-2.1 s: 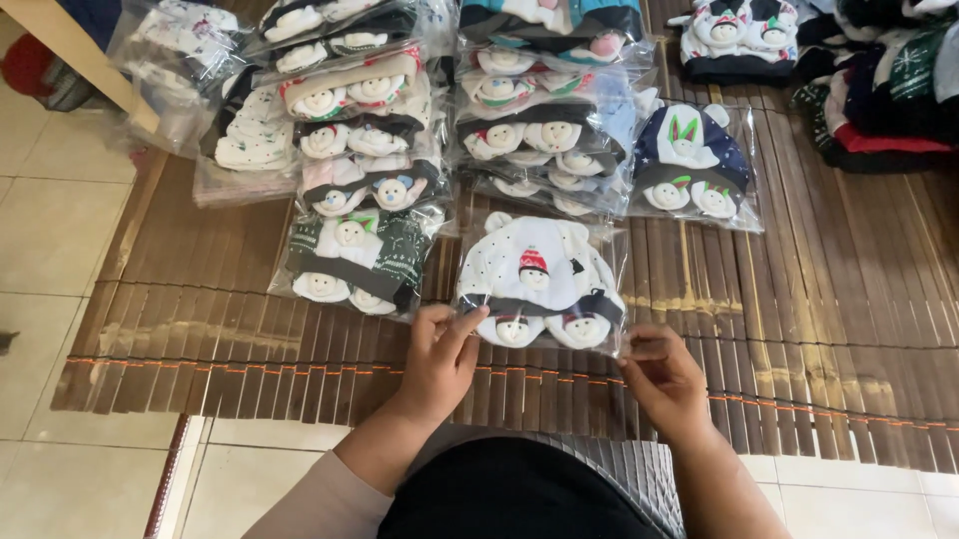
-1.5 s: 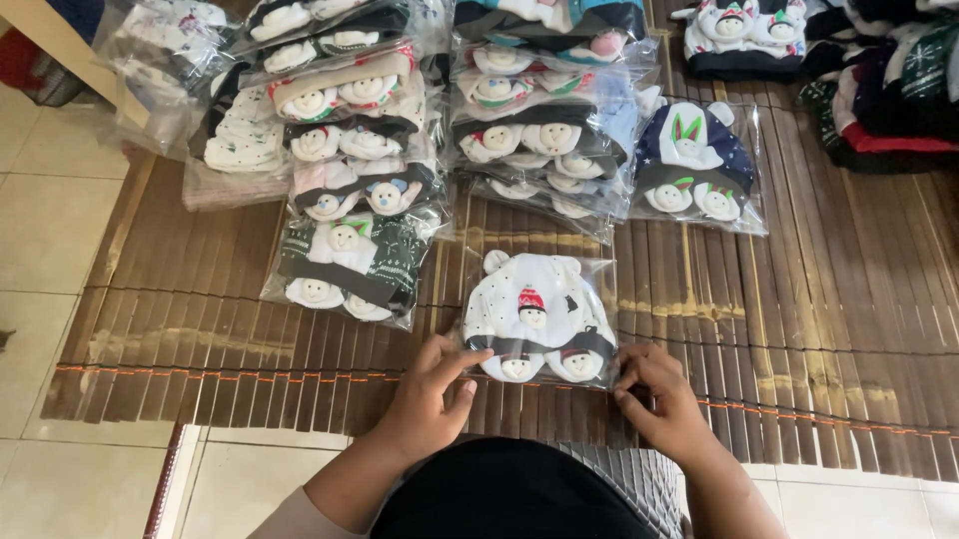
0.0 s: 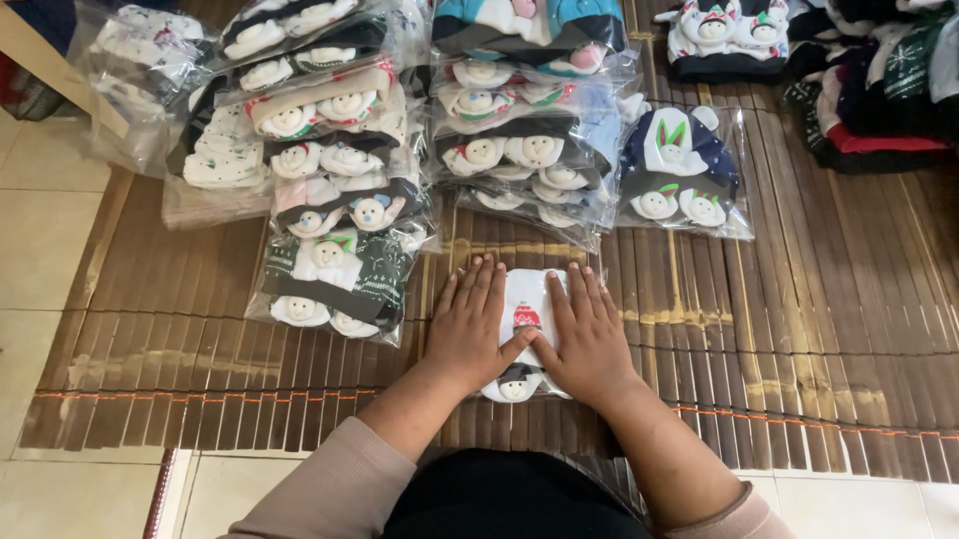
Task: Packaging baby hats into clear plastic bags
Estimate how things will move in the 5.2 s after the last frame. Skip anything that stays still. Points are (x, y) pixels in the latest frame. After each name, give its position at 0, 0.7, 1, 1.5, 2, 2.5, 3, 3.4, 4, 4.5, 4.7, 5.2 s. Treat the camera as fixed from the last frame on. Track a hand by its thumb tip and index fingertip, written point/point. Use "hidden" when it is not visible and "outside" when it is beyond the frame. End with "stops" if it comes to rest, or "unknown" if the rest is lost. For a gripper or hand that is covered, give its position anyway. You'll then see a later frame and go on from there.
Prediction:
bagged white dotted baby hat set: (526, 331) (526, 332) (524, 339) (526, 341) (520, 339) (514, 352) (553, 357) (719, 226) (680, 162) stops
white baby bootie with green-hatted snowman face: (763, 27) (763, 27) (763, 27) (763, 27) (763, 27) (763, 27) (763, 27) (763, 27) (763, 27) (763, 27) (763, 27) outside
left hand: (535, 333)/(499, 268) (531, 329)/(505, 261) (538, 372)/(501, 283) (534, 371)/(500, 284) (447, 350)/(409, 324) (475, 363)/(445, 305) (509, 382)/(486, 319) (468, 371)/(439, 311) (459, 366)/(448, 312) (452, 374)/(460, 345) (451, 373)/(462, 361) (448, 370)/(462, 356)
right hand: (526, 335)/(552, 274) (531, 337)/(554, 273) (535, 355)/(556, 289) (535, 357)/(558, 288) (526, 411)/(515, 347) (563, 410)/(575, 351) (611, 384)/(604, 346) (779, 265)/(770, 234) (727, 187)/(757, 167) (723, 91)/(716, 21) (714, 95)/(699, 30) (735, 35)/(730, 11)

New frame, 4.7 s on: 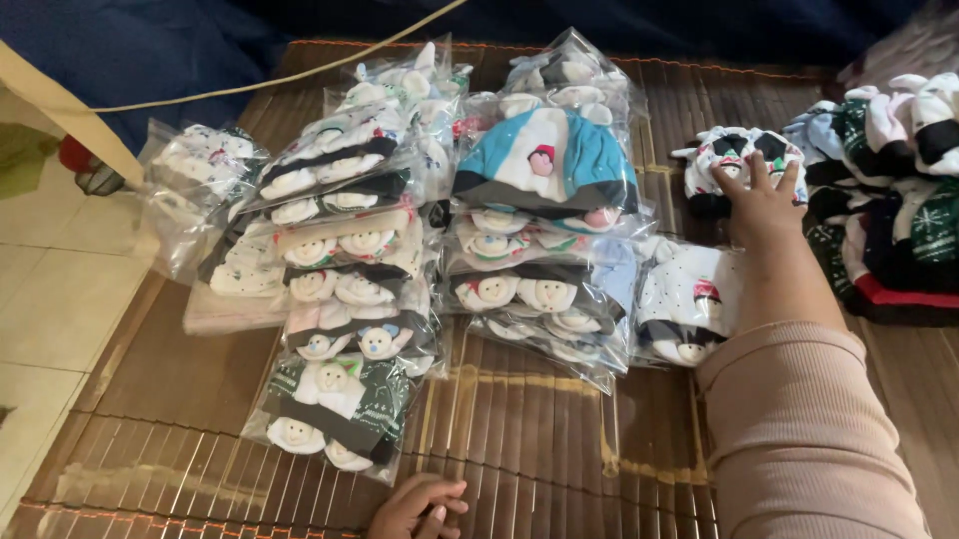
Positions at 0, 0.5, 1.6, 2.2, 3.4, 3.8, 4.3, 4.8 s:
white patterned baby hat with ears and black brim: (737, 168) (738, 168) (648, 398) (572, 470) (571, 469) (570, 464) (571, 439) (564, 396)
white baby bootie with red-trimmed snowman face: (719, 156) (721, 153) (620, 401) (544, 483) (459, 462) (448, 508) stops
white baby bootie with green-hatted snowman face: (773, 153) (773, 143) (682, 404) (603, 492) (687, 498) outside stops
left hand: (445, 507)/(459, 489) (443, 502)/(459, 485) (443, 495)/(462, 475) (522, 516)/(536, 476) (502, 505)/(496, 460) (513, 503)/(524, 487) (519, 456)/(521, 440) (471, 416)/(503, 399)
right hand: (732, 227)/(716, 166) (752, 176)/(746, 155) (635, 457)/(623, 410) outside/(598, 500) outside/(650, 493) (619, 514)/(628, 490) (632, 466)/(628, 434) (654, 458)/(616, 410)

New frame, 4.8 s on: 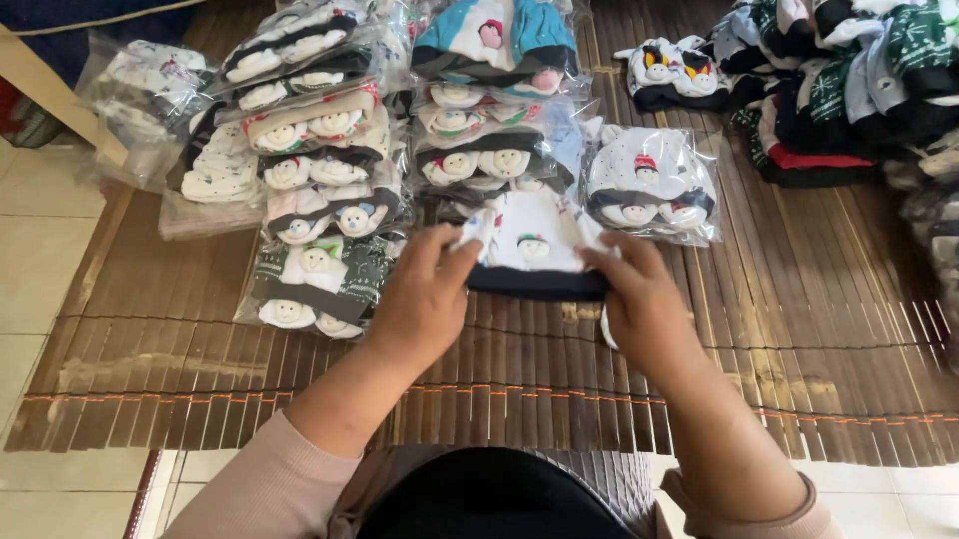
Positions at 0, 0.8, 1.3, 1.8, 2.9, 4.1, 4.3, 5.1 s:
white patterned baby hat with ears and black brim: (535, 247) (524, 322) (535, 316) (537, 304) (552, 315) (553, 311) stops
white baby bootie with red-trimmed snowman face: (440, 300) (440, 300) (440, 300) (440, 300) (440, 300) (434, 292) (434, 286) (525, 340)
white baby bootie with green-hatted snowman face: (608, 328) (634, 307) (637, 318) (550, 338) (571, 375) (583, 362) stops
left hand: (453, 272)/(480, 251) (527, 358)/(543, 344) (535, 337)/(536, 329) (530, 323)/(535, 313) (527, 356)/(551, 325) (524, 360)/(523, 343) (523, 362)/(525, 344) (512, 330)/(513, 318)
right hand: (615, 291)/(581, 251) (625, 347)/(615, 306) (652, 347)/(657, 313) (545, 385)/(532, 351) (585, 394)/(581, 361) (443, 332)/(427, 281) (433, 314)/(434, 282) (530, 393)/(516, 359)

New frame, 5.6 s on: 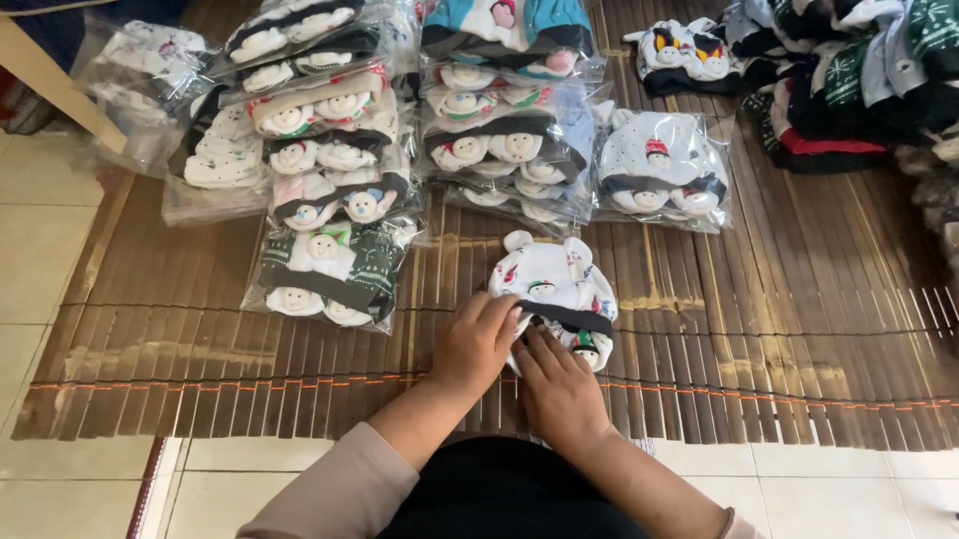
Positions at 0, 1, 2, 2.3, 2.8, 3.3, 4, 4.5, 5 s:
white baby bootie with red-trimmed snowman face: (527, 337) (522, 355) (523, 351) (518, 358) (492, 356) stops
white baby bootie with green-hatted snowman face: (589, 349) (575, 354) (568, 356) stops
empty clear plastic bag: hidden hidden hidden hidden (187, 192) (149, 164) (117, 175) (117, 198) (192, 211)
clear bag of white speckled mittens: (220, 150) (220, 150) (220, 150) (220, 150) (220, 150) (220, 150) (219, 164) (207, 182) (206, 197)
left hand: (513, 313)/(515, 299) (507, 353)/(514, 335) (541, 311)/(534, 321) (525, 338)/(528, 332) (225, 231)/(226, 211) (215, 214)/(216, 212) (222, 215)/(231, 220) (222, 219)/(226, 213) (149, 178)/(159, 181)
right hand: (524, 376)/(520, 338) (570, 374)/(548, 349) (594, 341)/(584, 323) (597, 365)/(589, 335) (611, 358)/(587, 337) (617, 353)/(597, 340) stops

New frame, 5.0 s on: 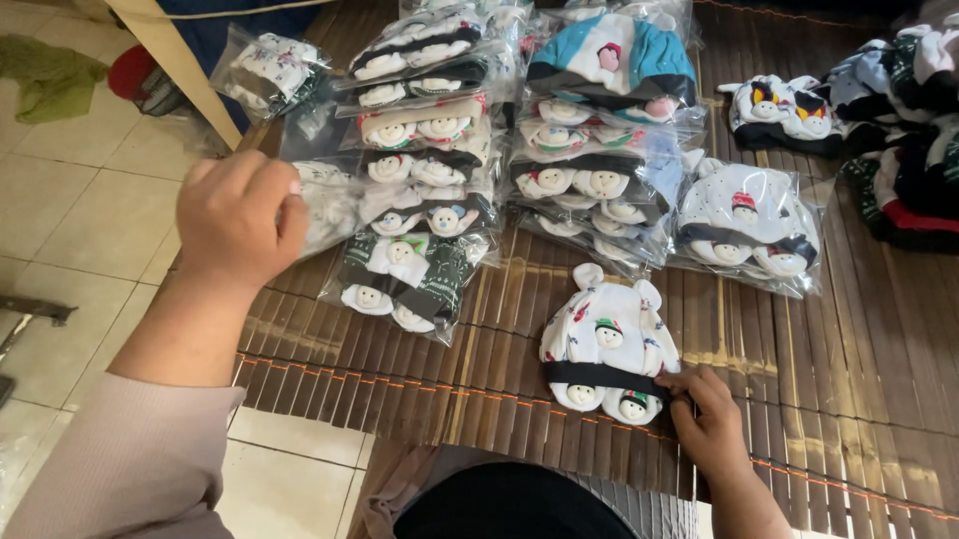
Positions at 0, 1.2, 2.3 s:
white patterned baby hat with ears and black brim: (610, 334) (610, 334) (639, 347)
white baby bootie with green-hatted snowman face: (632, 404) (632, 404) (666, 421)
empty clear plastic bag: (312, 217) (522, 337) (499, 346)
left hand: (281, 184)/(289, 187) (491, 426)/(506, 404) (467, 429)/(477, 388)
right hand: (682, 404)/(659, 385) (608, 391)/(614, 362) (671, 373)/(687, 340)

